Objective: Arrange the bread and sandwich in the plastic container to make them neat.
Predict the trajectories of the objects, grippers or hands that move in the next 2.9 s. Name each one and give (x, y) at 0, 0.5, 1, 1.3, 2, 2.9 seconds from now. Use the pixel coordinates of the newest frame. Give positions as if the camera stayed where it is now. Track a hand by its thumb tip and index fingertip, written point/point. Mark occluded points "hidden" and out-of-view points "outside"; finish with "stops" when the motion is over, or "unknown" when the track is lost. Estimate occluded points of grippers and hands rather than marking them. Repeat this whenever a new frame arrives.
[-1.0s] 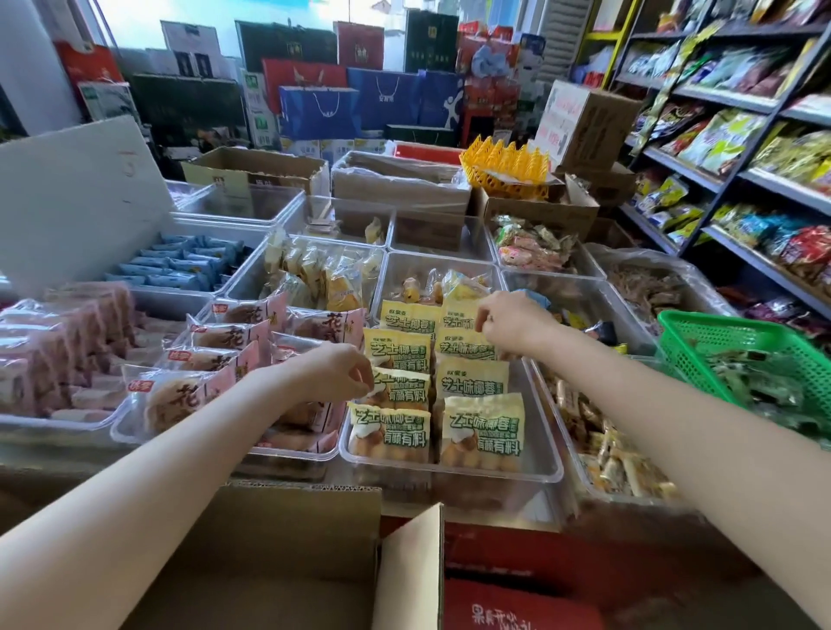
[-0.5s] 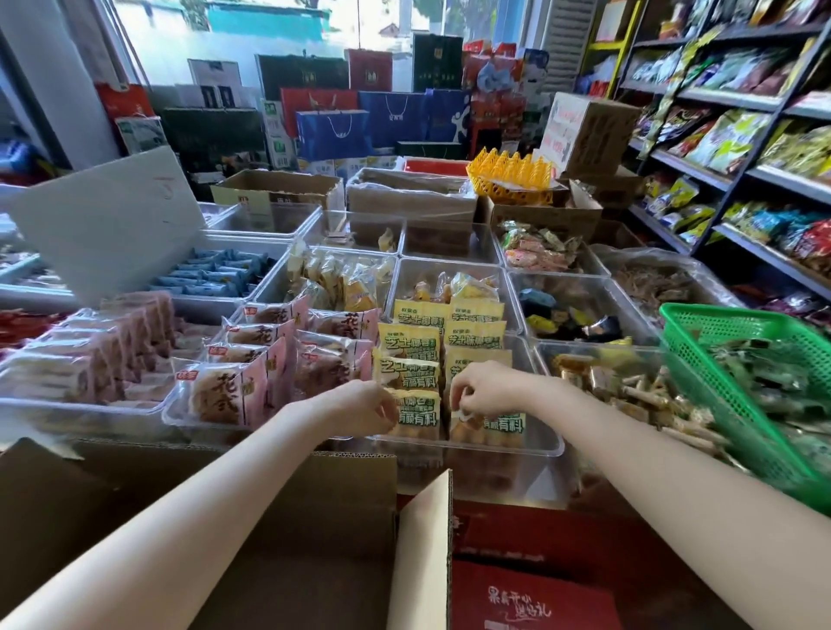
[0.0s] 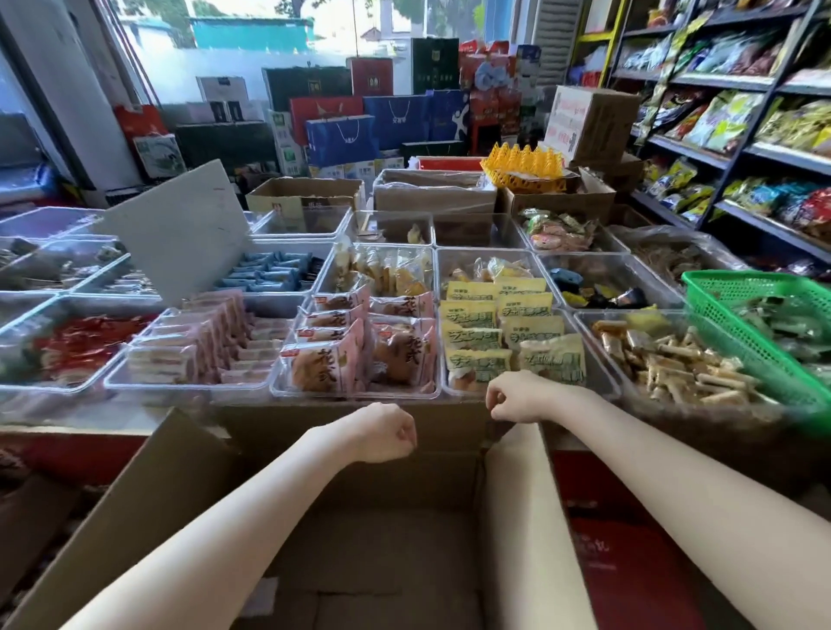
open brown cardboard box with red stripe: (338, 546) (341, 550) (404, 534) (691, 600) outside outside
left hand: (411, 445)/(418, 445) outside/(404, 614) (422, 597)/(435, 550) outside outside outside
right hand: (494, 408)/(488, 408) (534, 535)/(557, 524) (630, 498)/(661, 504) outside outside outside

